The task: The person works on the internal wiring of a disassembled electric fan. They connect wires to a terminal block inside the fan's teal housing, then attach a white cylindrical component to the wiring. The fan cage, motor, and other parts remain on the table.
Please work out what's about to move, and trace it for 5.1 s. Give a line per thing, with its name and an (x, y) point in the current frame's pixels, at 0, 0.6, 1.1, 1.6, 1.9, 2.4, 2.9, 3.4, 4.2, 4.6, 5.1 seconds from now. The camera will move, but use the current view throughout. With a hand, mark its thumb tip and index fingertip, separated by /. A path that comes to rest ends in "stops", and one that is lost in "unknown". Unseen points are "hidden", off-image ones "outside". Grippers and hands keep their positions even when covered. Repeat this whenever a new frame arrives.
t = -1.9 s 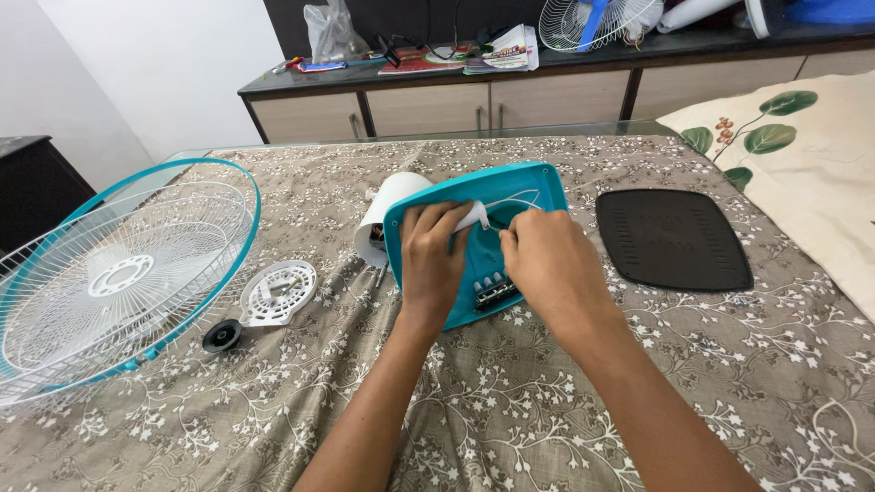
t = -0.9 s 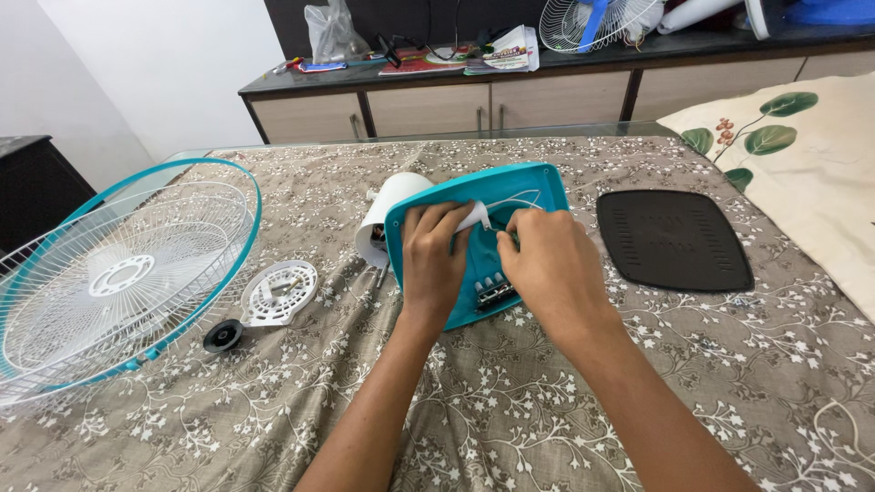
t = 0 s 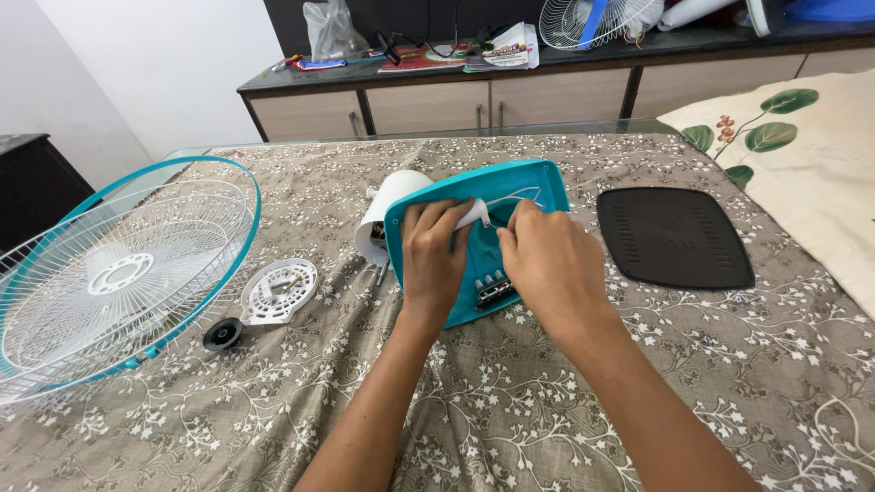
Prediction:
white cylindrical capacitor: (470, 213) (470, 215) (471, 214) (473, 214) (470, 216) (471, 214) (472, 213) (472, 214) (470, 235) stops
left hand: (469, 225)/(470, 200) (469, 225)/(470, 202) (469, 225)/(471, 202) (470, 226)/(470, 199) (471, 226)/(469, 200) (468, 225)/(469, 200) (469, 225)/(469, 200) (471, 227)/(469, 200) (488, 235)/(470, 202) (470, 227)/(461, 197) (435, 199)/(394, 184)

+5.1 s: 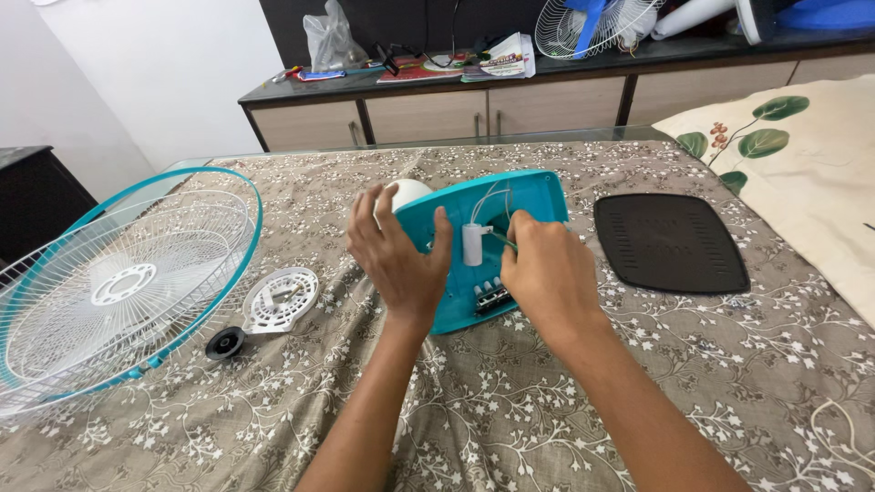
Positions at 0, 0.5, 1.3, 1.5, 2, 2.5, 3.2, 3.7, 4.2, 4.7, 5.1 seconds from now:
green-handled screwdriver: (506, 241) (501, 239) (502, 240) (505, 241) (504, 246) (503, 241) (502, 241) (503, 242) (509, 242) (532, 225) (513, 252)
left hand: (435, 206)/(395, 192) (417, 198)/(411, 209) (429, 200)/(411, 211) (429, 199)/(411, 211) (431, 200)/(414, 213) (432, 200)/(412, 215) (434, 198)/(415, 216) (436, 201)/(416, 218) (439, 202)/(418, 218) (459, 208)/(404, 186) (490, 267)/(447, 167)
right hand: (508, 247)/(516, 243) (498, 246)/(512, 246) (501, 247)/(510, 251) (500, 244)/(511, 250) (502, 251)/(511, 242) (501, 236)/(511, 248) (502, 249)/(510, 248) (505, 250)/(512, 257) (508, 248)/(512, 255) (520, 242)/(528, 233) (504, 253)/(504, 220)

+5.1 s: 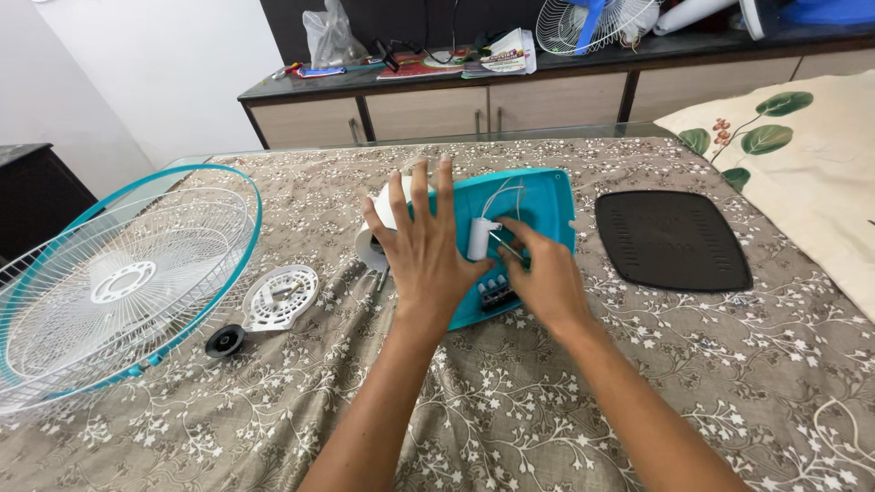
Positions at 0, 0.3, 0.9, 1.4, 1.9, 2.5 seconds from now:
green-handled screwdriver: (511, 250) (512, 253) (508, 253) (521, 244) (560, 246) (526, 251)
white cylindrical capacitor: (479, 239) (476, 240) (474, 215) stops
left hand: (488, 265)/(444, 165) (481, 272)/(447, 177) (467, 232)/(443, 185) (480, 223)/(439, 185) (474, 217)/(436, 186) (474, 216)/(437, 186)
right hand: (502, 251)/(502, 218) (502, 252)/(497, 218) (494, 257)/(497, 227) (517, 244)/(515, 216) (538, 235)/(544, 230) (523, 250)/(523, 227)

